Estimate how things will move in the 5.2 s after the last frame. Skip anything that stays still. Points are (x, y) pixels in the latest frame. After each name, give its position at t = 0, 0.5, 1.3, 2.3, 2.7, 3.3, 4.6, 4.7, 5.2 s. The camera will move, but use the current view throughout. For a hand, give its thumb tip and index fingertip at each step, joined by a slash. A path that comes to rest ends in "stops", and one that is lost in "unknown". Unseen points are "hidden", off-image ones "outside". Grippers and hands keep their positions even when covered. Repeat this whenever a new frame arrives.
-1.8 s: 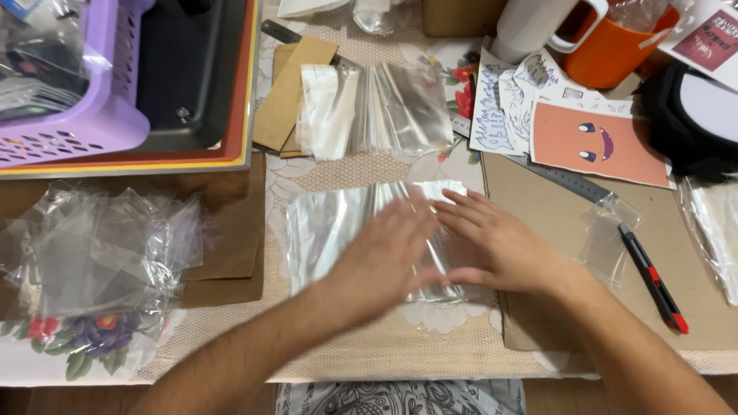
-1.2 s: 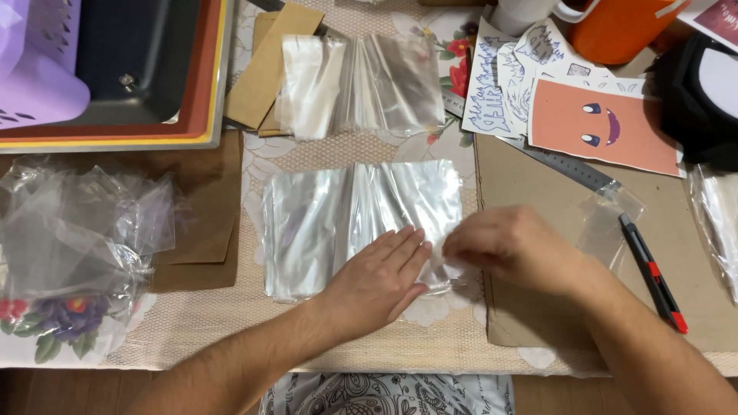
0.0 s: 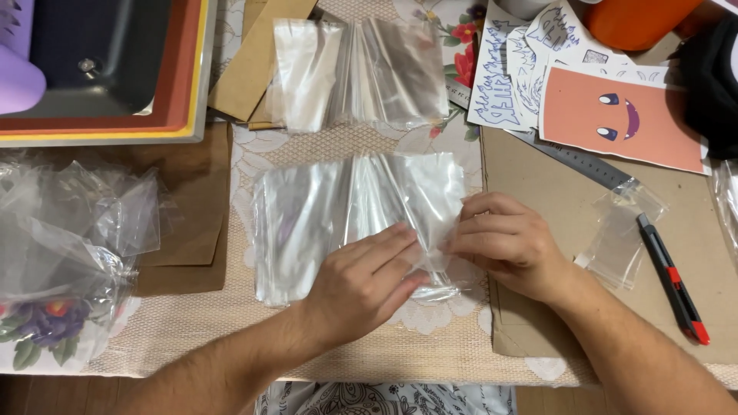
left hand: (430, 278)/(423, 250) (403, 254)/(400, 247) (404, 247)/(433, 240) (404, 240)/(404, 236) (400, 245)/(428, 233) (414, 248)/(419, 243) (409, 250)/(415, 243) (407, 245)/(414, 237) (425, 270)/(426, 245)
right hand: (448, 251)/(445, 249) (446, 244)/(454, 206) (447, 239)/(446, 236) (449, 231)/(453, 229) (449, 228)/(446, 224) (443, 230)/(446, 219) (451, 255)/(464, 217) (456, 260)/(461, 231) (445, 240)/(450, 234)

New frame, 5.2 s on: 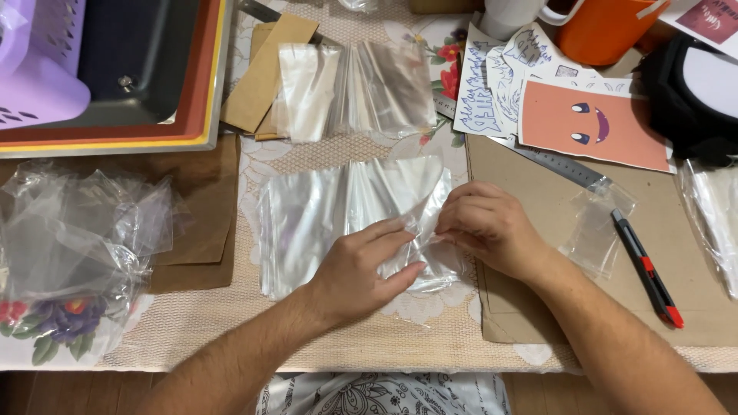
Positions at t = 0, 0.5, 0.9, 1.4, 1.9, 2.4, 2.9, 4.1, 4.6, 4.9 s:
left hand: (418, 260)/(418, 237) (405, 240)/(407, 238) (399, 241)/(422, 227) (391, 229)/(407, 207) (391, 240)/(417, 234) (415, 264)/(416, 251) (403, 247)/(408, 242) (396, 245)/(421, 229) (400, 245)/(412, 228) (389, 244)/(425, 226)
right hand: (436, 234)/(440, 228) (443, 247)/(451, 201) (436, 234)/(437, 228) (443, 282)/(436, 241) (441, 259)/(441, 252) (440, 249)/(446, 244) (452, 244)/(443, 215) (440, 223)/(437, 220) (443, 273)/(444, 242) (448, 272)/(429, 254)

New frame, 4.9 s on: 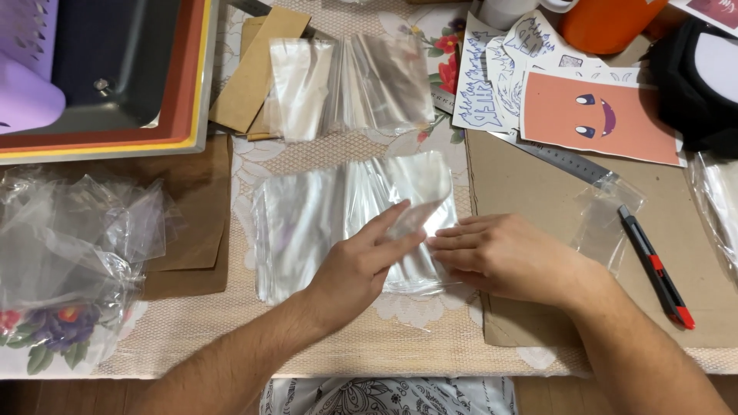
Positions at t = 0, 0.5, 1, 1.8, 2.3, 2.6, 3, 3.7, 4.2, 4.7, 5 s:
bunch of clear plastic bags: (355, 224) (357, 222) (362, 219) (368, 159) (386, 67) (357, 70) (355, 88) (348, 84) stops
left hand: (387, 248)/(423, 230) (427, 281)/(418, 251) (409, 261)/(413, 253) (347, 150)/(347, 120) (322, 107)/(322, 95) (286, 69)/(274, 53) (282, 82)/(269, 51) (386, 249)/(373, 180) (380, 254)/(370, 183) (378, 253)/(360, 179) (360, 256)/(340, 186)
right hand: (448, 276)/(428, 259) (442, 247)/(441, 241) (475, 175)/(423, 225) (436, 138)/(416, 131) (469, 36)/(462, 29) (411, 61)/(416, 51) (406, 80)/(430, 48) (392, 242)/(378, 193) (350, 256)/(360, 180) (387, 248)/(408, 176) (390, 246)/(412, 175)

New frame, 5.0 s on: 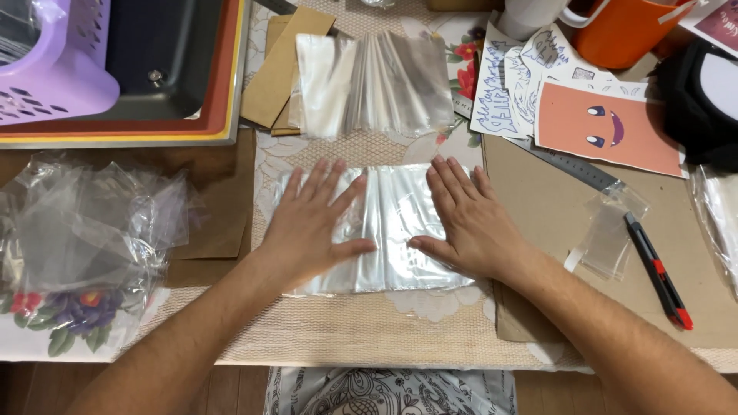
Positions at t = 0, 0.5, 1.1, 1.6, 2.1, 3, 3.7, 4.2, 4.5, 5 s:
left hand: (381, 249)/(360, 181) (422, 260)/(424, 253) (438, 296)/(433, 254) (412, 273)/(438, 227) (400, 234)/(422, 193) (414, 242)/(418, 238) (411, 230)/(420, 229) (416, 240)/(419, 236) (413, 247)/(438, 234) (413, 238)/(424, 226)
right hand: (408, 241)/(430, 174) (419, 230)/(427, 175) (471, 292)/(441, 252) (469, 220)/(457, 209) (468, 280)/(454, 250) (459, 249)/(476, 200) (453, 236)/(447, 234) (458, 227)/(453, 227) (461, 217)/(453, 217) (465, 276)/(456, 241)

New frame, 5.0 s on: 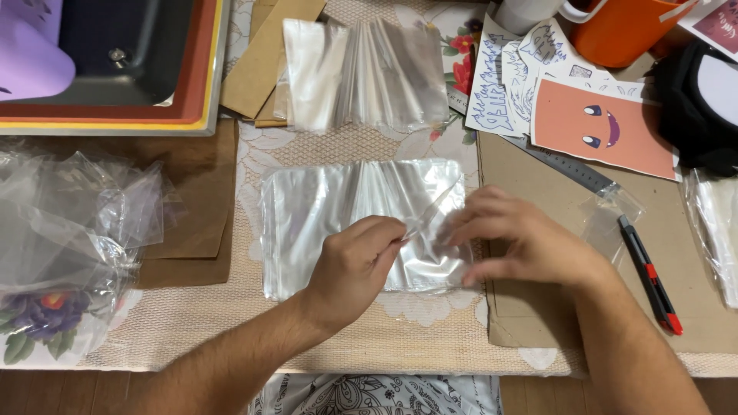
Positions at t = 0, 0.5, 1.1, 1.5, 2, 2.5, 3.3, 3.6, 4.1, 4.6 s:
left hand: (404, 241)/(415, 228) (395, 242)/(429, 230) (416, 256)/(422, 248) (408, 246)/(409, 240) (399, 234)/(400, 201) (420, 249)/(424, 233) (403, 229)/(422, 197) (423, 235)/(421, 218) (397, 222)/(399, 179) (429, 261)/(426, 240)
right hand: (456, 280)/(448, 244) (447, 278)/(432, 261) (436, 239)/(426, 238) (444, 253)/(451, 208) (444, 245)/(445, 237) (442, 229)/(440, 225) (449, 228)/(451, 223) (430, 204)/(431, 203) (457, 290)/(438, 254) (440, 232)/(434, 230)

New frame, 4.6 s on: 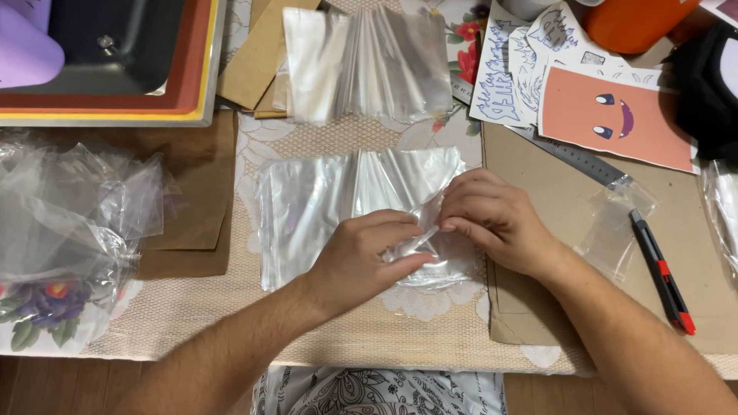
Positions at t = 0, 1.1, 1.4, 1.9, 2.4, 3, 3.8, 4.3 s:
left hand: (428, 256)/(426, 234) (428, 254)/(422, 236) (406, 225)/(409, 217) (403, 228)/(423, 219) (414, 241)/(422, 236) (408, 232)/(426, 223) (417, 233)/(421, 227) (438, 259)/(412, 183)
right hand: (439, 227)/(434, 224) (439, 222)/(434, 219) (456, 245)/(453, 221) (433, 255)/(434, 247) (439, 229)/(436, 219) (444, 253)/(442, 247) (494, 156)/(449, 206) (438, 185)/(426, 180)

